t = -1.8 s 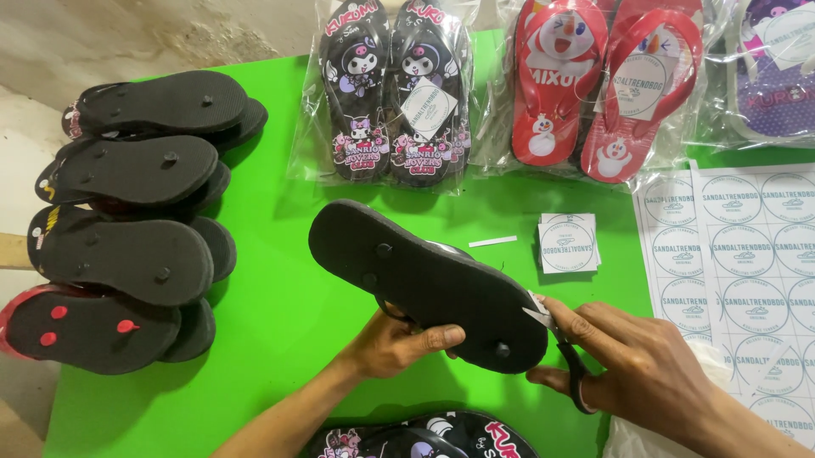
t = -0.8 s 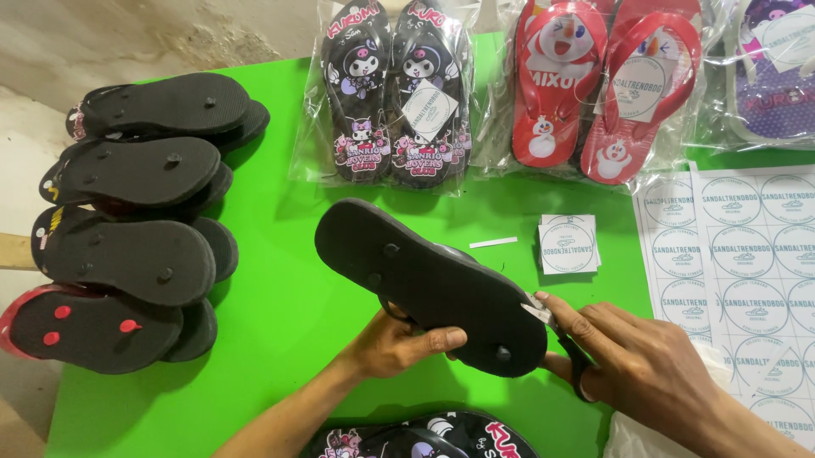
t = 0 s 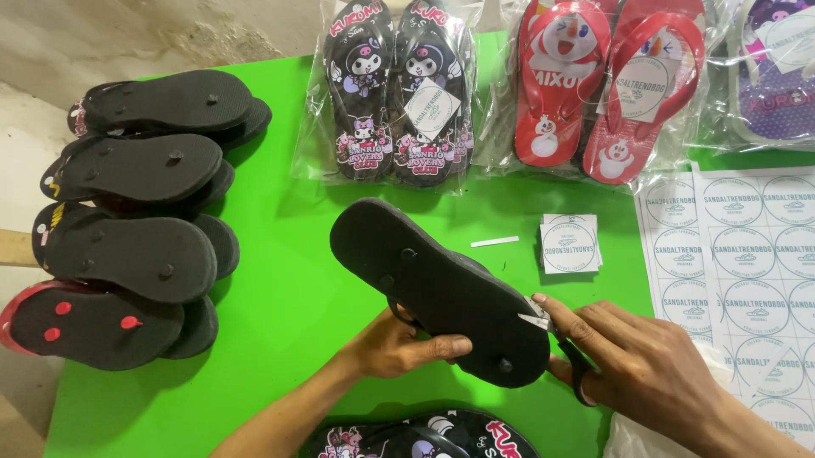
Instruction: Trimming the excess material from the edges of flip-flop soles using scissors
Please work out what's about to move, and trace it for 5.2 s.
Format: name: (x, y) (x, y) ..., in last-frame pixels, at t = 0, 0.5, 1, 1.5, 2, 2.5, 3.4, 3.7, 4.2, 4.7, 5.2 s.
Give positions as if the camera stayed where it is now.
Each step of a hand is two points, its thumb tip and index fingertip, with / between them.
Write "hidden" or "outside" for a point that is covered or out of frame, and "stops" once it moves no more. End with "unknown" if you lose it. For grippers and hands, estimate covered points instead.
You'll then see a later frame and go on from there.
black Kuromi flip-flop: (441, 290) (442, 290) (445, 293) (449, 298) (449, 298) (448, 299) (458, 295) (459, 296) (463, 301) (469, 304) (472, 309)
black-handled scissors: (563, 341) (564, 341) (564, 342) (565, 343) (561, 341) (550, 339) (545, 347) (548, 346) (550, 346) (551, 350) (552, 354)
left hand: (465, 348)/(464, 347) (465, 349)/(469, 341) (464, 350)/(477, 332) (467, 354)/(481, 331) (467, 353)/(480, 338) (466, 326)/(481, 316) (470, 317)/(449, 338) (469, 320)/(449, 339) (475, 326)/(454, 343) (479, 330)/(469, 336) (482, 336)/(474, 339)
right hand: (554, 348)/(542, 301) (549, 352)/(543, 303) (551, 354)/(545, 308) (552, 356)/(546, 310) (551, 346)/(539, 305) (584, 363)/(534, 301) (543, 387)/(533, 307) (554, 379)/(535, 312) (553, 379)/(536, 310) (558, 388)/(538, 313) (555, 398)/(538, 313)

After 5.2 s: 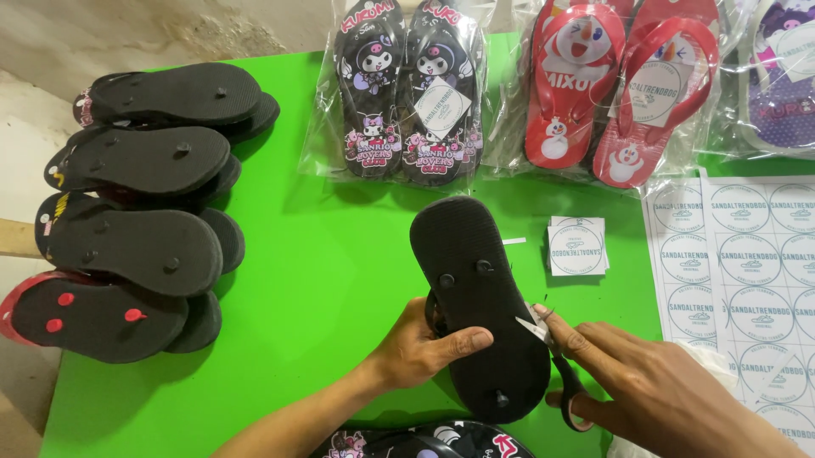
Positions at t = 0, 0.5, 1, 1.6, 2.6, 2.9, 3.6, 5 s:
black Kuromi flip-flop: (480, 309) (481, 310) (467, 296) (466, 296) (479, 309) (480, 310) (485, 314) (488, 317)
black-handled scissors: (556, 356) (560, 351) (557, 339) (557, 344) (561, 349) (560, 348) (562, 352) (561, 358)
left hand: (490, 336)/(481, 340) (491, 336)/(475, 344) (479, 317)/(478, 310) (467, 309)/(468, 281) (479, 323)/(481, 287) (480, 326)/(483, 291) (483, 331)/(485, 296) (486, 333)/(488, 298)
right hand: (558, 400)/(544, 315) (575, 394)/(545, 310) (573, 380)/(551, 309) (569, 381)/(547, 315) (574, 392)/(547, 318) (572, 391)/(544, 316) (573, 396)/(546, 320) (574, 407)/(544, 313)

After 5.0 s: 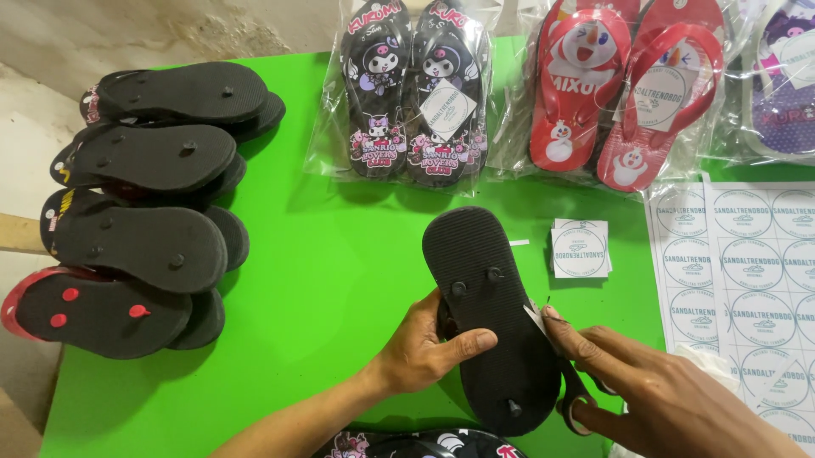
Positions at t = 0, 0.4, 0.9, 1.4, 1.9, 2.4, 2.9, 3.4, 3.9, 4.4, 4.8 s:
black Kuromi flip-flop: (492, 319) (492, 322) (493, 323) (494, 326) (494, 323) (507, 322) (513, 329) (498, 318) (462, 287) (466, 294) (466, 296)
black-handled scissors: (564, 361) (564, 356) (564, 354) (564, 352) (564, 346) (565, 326) (563, 322) (570, 316) (539, 366) stops
left hand: (489, 335)/(491, 301) (493, 341)/(494, 309) (493, 341)/(496, 311) (495, 344)/(500, 314) (490, 337)/(494, 308) (469, 342)/(502, 317) (486, 364)/(517, 308) (492, 368)/(500, 297) (482, 336)/(461, 250) (493, 349)/(476, 263) (493, 354)/(472, 261)
right hand: (576, 411)/(547, 316) (569, 404)/(550, 320) (566, 402)/(547, 319) (572, 398)/(550, 318) (571, 392)/(551, 310) (566, 375)/(558, 286) (559, 373)/(560, 287) (562, 364)/(570, 280) (555, 414)/(538, 344) (561, 419)/(542, 355) (561, 417)/(538, 351)

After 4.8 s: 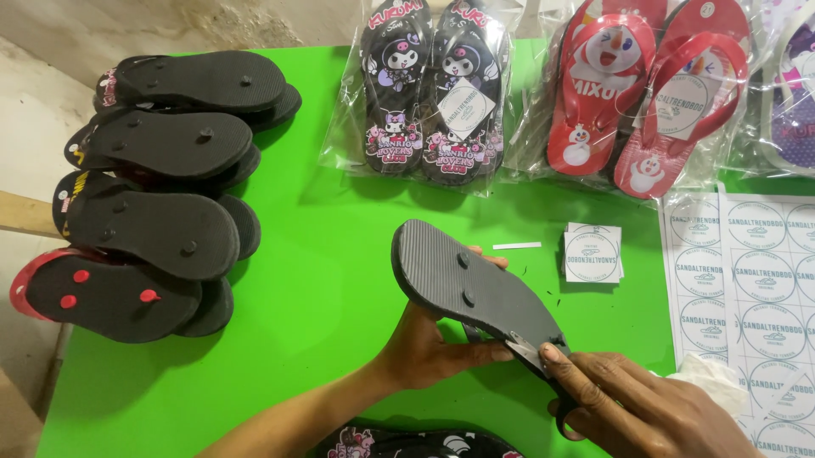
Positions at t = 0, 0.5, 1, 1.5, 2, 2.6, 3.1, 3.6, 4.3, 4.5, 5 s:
black Kuromi flip-flop: (479, 295) (481, 298) (482, 301) (485, 301) (487, 305) (484, 302) (486, 302) (488, 307) stops
left hand: (504, 354)/(485, 260) (507, 355)/(487, 262) (508, 360)/(495, 269) (508, 359)/(497, 270) (510, 363)/(500, 274) (509, 361)/(495, 269) (510, 360)/(500, 275) (512, 365)/(505, 278) stops

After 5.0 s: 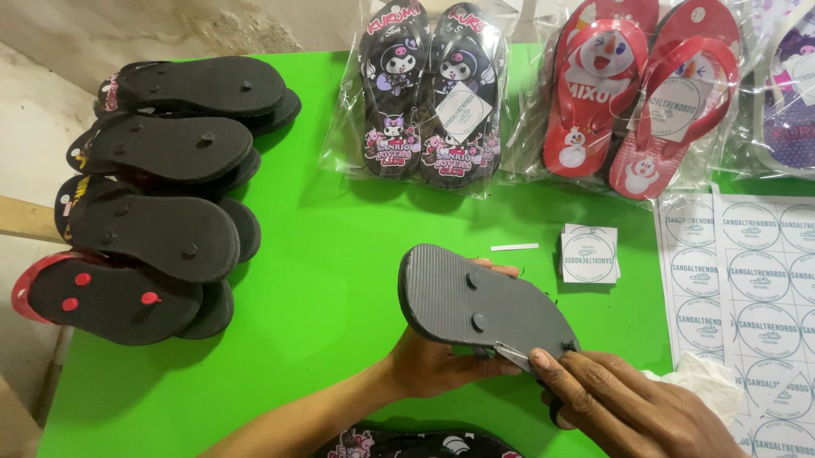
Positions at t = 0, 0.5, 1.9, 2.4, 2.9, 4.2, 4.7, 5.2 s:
black Kuromi flip-flop: (488, 313) (486, 310) (442, 257) (437, 252) (438, 251) (428, 251) (427, 253) (436, 257)
black-handled scissors: (541, 378) (541, 376) (536, 360) (536, 359) (537, 359) (552, 346) stops
left hand: (512, 367)/(505, 283) (511, 365)/(501, 282) (481, 324)/(439, 219) (473, 312)/(435, 216) (471, 313)/(437, 219) (444, 266)/(423, 228) (441, 265)/(412, 218) (451, 272)/(429, 229)
right hand: (560, 408)/(540, 359) (559, 404)/(540, 355) (543, 394)/(529, 339) (548, 389)/(535, 338) (547, 389)/(534, 338) (549, 376)/(547, 318) (552, 372)/(547, 320) (546, 373)/(549, 313)

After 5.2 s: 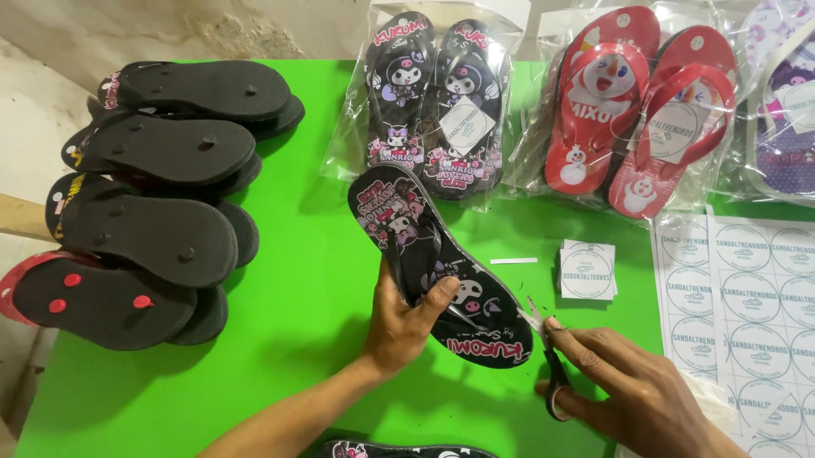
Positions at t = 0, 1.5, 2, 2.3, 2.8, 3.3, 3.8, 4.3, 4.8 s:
black Kuromi flip-flop: (437, 267) (451, 281) (458, 288) (463, 294) (474, 311) (502, 329) (540, 314) (550, 317) (469, 270)
black-handled scissors: (550, 358) (547, 368) (547, 371) (543, 371) (542, 359) (561, 341) (595, 351) (595, 359) (573, 344)
left hand: (452, 283)/(430, 239) (462, 293)/(450, 256) (470, 299)/(458, 254) (475, 305)/(463, 253) (499, 355)/(486, 276) (512, 388)/(499, 278) (494, 377)/(532, 326) (498, 400)/(540, 331) (458, 370)/(500, 277)
right hand: (543, 387)/(548, 327) (552, 395)/(567, 390) (550, 397)/(535, 339) (552, 384)/(534, 334) (564, 374)/(531, 335) (544, 380)/(553, 300) (576, 367)/(566, 292) (561, 358)/(575, 287) (548, 373)/(574, 299)

